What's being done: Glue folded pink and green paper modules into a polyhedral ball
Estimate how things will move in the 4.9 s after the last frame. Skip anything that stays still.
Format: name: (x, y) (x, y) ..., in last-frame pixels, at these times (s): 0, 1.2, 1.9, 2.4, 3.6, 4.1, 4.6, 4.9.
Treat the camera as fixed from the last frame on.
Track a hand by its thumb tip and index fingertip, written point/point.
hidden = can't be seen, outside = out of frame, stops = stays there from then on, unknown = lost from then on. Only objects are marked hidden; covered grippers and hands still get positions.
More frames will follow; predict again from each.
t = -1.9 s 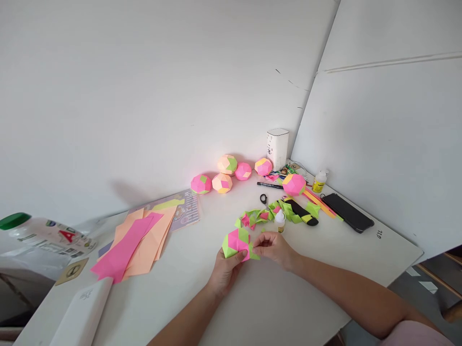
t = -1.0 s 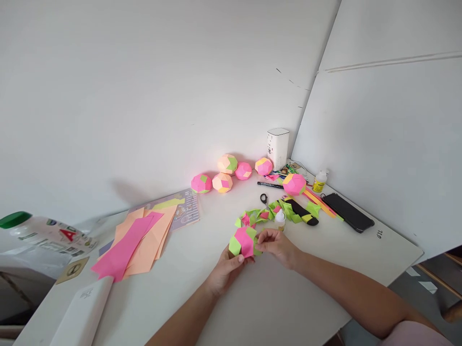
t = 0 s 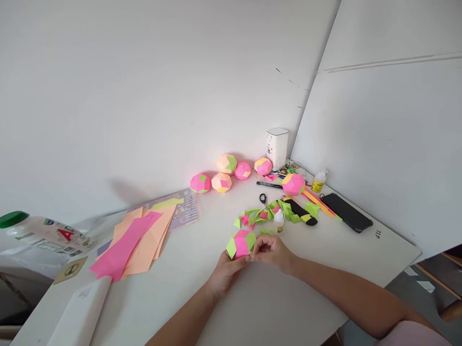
small glue bottle with yellow label: (279, 221) (279, 221) (279, 221) (277, 215) (270, 224) (262, 236) stops
right hand: (250, 259)/(256, 255) (253, 242)/(254, 243) (256, 244)/(253, 250) (271, 223)/(283, 227) (280, 212)/(273, 214) (266, 232)/(266, 227) stops

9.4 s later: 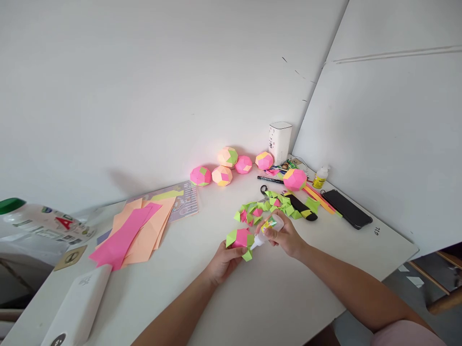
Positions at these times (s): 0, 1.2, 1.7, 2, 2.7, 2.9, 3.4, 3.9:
small glue bottle with yellow label: (266, 231) (268, 227) (265, 230) (266, 229) (273, 215) (276, 213) stops
left hand: (249, 248)/(250, 237) (240, 241)/(249, 238) (246, 246)/(250, 240) stops
right hand: (263, 229)/(272, 226) (269, 214)/(271, 222) (263, 225)/(268, 224) (266, 217)/(268, 225) (267, 216)/(272, 205) (269, 215)/(271, 204) (272, 211)/(280, 194) (260, 231)/(252, 226)

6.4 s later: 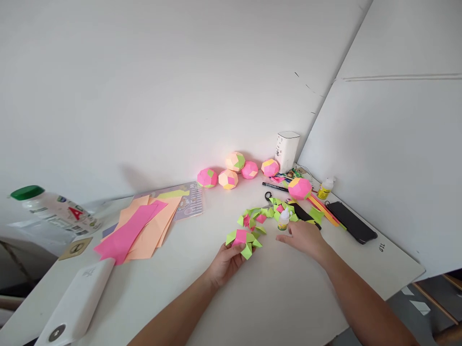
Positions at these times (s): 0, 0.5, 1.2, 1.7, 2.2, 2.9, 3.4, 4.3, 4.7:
small glue bottle with yellow label: (284, 220) (281, 220) (274, 226) (272, 231) (271, 231) (272, 231) (274, 231) (277, 232) (278, 216)
right hand: (277, 235)/(291, 238) (272, 225)/(274, 218) (273, 231)/(275, 224) (270, 231)/(278, 228) (269, 231)/(278, 229) (270, 231)/(280, 229) (269, 232)/(279, 229) (272, 231)/(280, 227) (279, 220)/(279, 215)

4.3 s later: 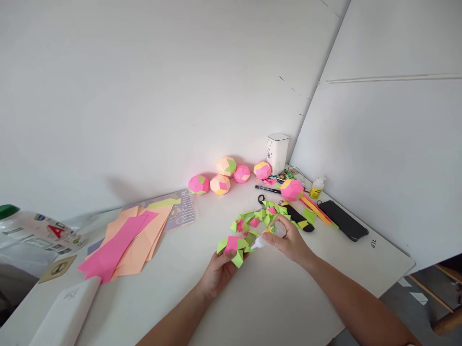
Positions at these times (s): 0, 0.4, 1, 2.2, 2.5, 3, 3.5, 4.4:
small glue bottle with yellow label: (268, 235) (269, 219) (271, 222) stops
folded green paper module: (248, 249) (246, 255) (247, 261) stops
left hand: (236, 249)/(240, 240) (233, 250)/(237, 242) (232, 257)/(241, 243) (235, 255)/(244, 246) (235, 255)/(243, 246) (236, 256)/(245, 244) (238, 260)/(245, 244) (241, 261)/(245, 248)
right hand: (263, 236)/(271, 230) (270, 223)/(270, 218) (271, 227)/(277, 205) (246, 256)/(251, 259) (246, 256)/(251, 258) (247, 255)/(250, 258) (247, 256)/(251, 258) (248, 250)/(256, 256)

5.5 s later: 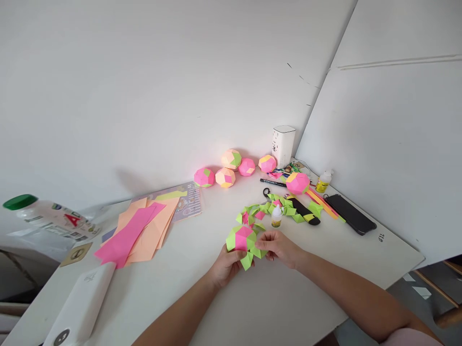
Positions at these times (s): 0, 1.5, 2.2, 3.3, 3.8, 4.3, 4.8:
left hand: (249, 253)/(250, 242) (252, 250)/(252, 239) (255, 255)/(255, 244) (244, 244)/(254, 236) (248, 250)/(254, 236) stops
right hand: (254, 243)/(263, 247) (253, 243)/(260, 246) (253, 245)/(260, 248) (254, 252)/(262, 252) (253, 256)/(262, 256) stops

